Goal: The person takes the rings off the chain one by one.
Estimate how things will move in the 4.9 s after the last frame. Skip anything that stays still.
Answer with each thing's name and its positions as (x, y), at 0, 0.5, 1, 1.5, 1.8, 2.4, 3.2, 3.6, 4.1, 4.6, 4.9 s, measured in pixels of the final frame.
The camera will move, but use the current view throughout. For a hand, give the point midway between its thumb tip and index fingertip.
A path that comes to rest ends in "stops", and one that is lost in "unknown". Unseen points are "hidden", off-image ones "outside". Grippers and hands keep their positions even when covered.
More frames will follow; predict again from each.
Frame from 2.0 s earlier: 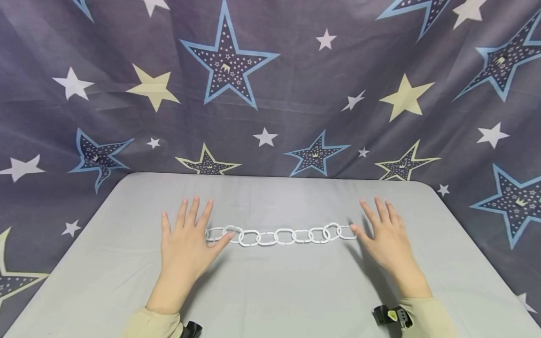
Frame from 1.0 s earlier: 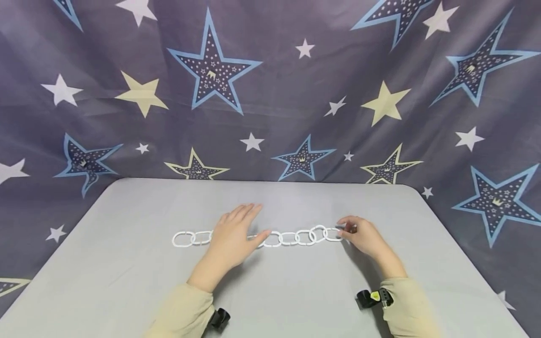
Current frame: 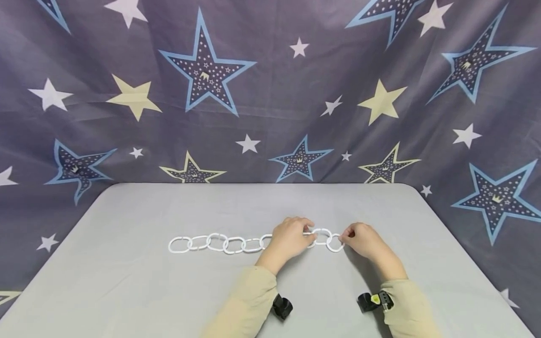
white plastic ring: (336, 242) (334, 242) (332, 232) (334, 226) (332, 223) (328, 226) (332, 222) (348, 220) (353, 227) (355, 232) (358, 232)
white plastic ring: (321, 237) (322, 241) (319, 236) (320, 233) (321, 231) (321, 229) (319, 228) stops
left hand: (310, 230) (309, 237) (311, 230) (311, 228) (312, 224) (311, 222) (310, 221) stops
right hand: (336, 239) (335, 236) (334, 225) (332, 217) (330, 214) (326, 215) (330, 211) (346, 210) (352, 217) (354, 226) (360, 227)

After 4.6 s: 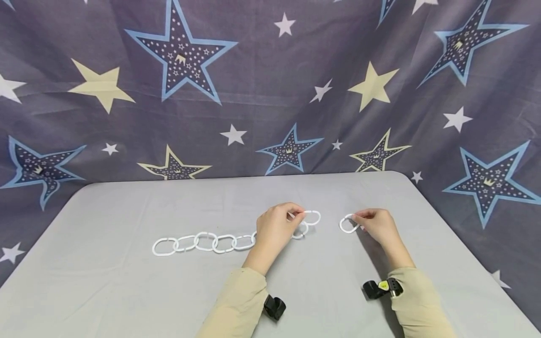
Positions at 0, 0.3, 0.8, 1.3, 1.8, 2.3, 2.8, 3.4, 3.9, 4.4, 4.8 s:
white plastic ring: (311, 218) (310, 218) (311, 218) (311, 217) (310, 216) (308, 213) (306, 209) stops
white plastic ring: (299, 230) (299, 230) (299, 230) (299, 230) (298, 229) (297, 226) (295, 223) stops
left hand: (300, 212) (299, 212) (300, 212) (299, 212) (298, 210) (295, 207) (292, 204) stops
right hand: (348, 216) (353, 217) (362, 220) (362, 219) (348, 209) (313, 218) (298, 228) (291, 231) (293, 225) stops

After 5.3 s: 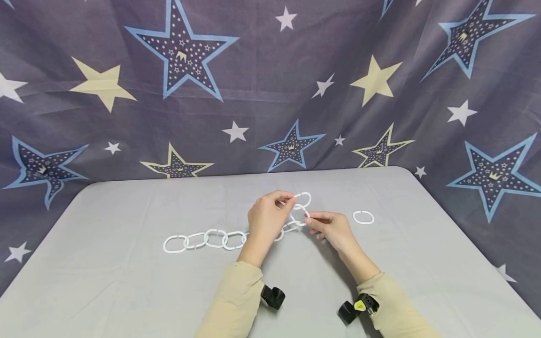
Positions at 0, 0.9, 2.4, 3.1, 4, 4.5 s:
white plastic ring chain: (241, 239) (239, 240) (263, 234) (260, 236) (257, 237) (255, 237)
white plastic ring: (301, 201) (300, 205) (300, 207) (299, 209) (300, 200) (289, 189)
left hand: (290, 196) (289, 199) (301, 196) (300, 198) (300, 189) (287, 179)

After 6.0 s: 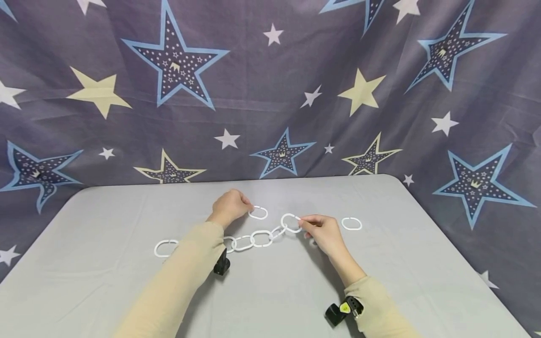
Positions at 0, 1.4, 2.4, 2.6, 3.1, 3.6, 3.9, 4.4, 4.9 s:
white plastic ring chain: (240, 243) (215, 243) stops
left hand: (246, 206) (268, 227) (270, 231) (271, 231) (271, 227) (270, 226) (270, 226) stops
right hand: (294, 221) (295, 220) (292, 219) (291, 218) (289, 214) (282, 215) stops

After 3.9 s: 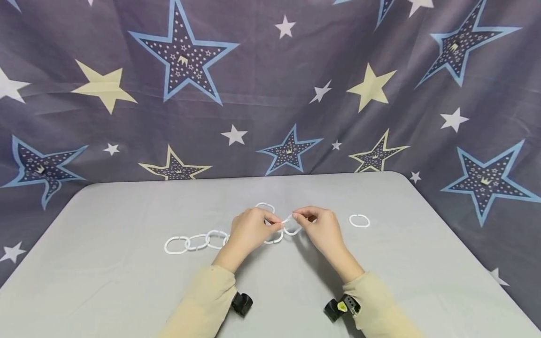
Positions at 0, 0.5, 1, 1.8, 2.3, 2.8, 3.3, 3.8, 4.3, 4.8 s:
white plastic ring: (292, 224) (292, 225) (293, 225) (315, 216) (333, 210) (343, 205) (347, 206) stops
right hand: (289, 213) (289, 215) (289, 215) (313, 208) (332, 201) (343, 197) (346, 198) (347, 200) (347, 202) (332, 202)

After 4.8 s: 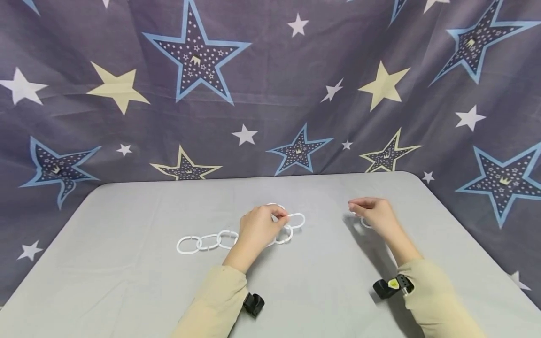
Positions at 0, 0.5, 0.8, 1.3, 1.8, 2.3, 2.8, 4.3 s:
white plastic ring chain: (232, 238) (233, 239) (232, 239) (229, 238) (227, 238) (224, 235) (243, 241) (245, 239)
left hand: (284, 216) (283, 216) (282, 215) (278, 211) (277, 208) (273, 203) stops
right hand: (344, 203) (319, 209) (308, 217) (289, 231) (280, 232) (273, 230) (275, 224) (280, 218)

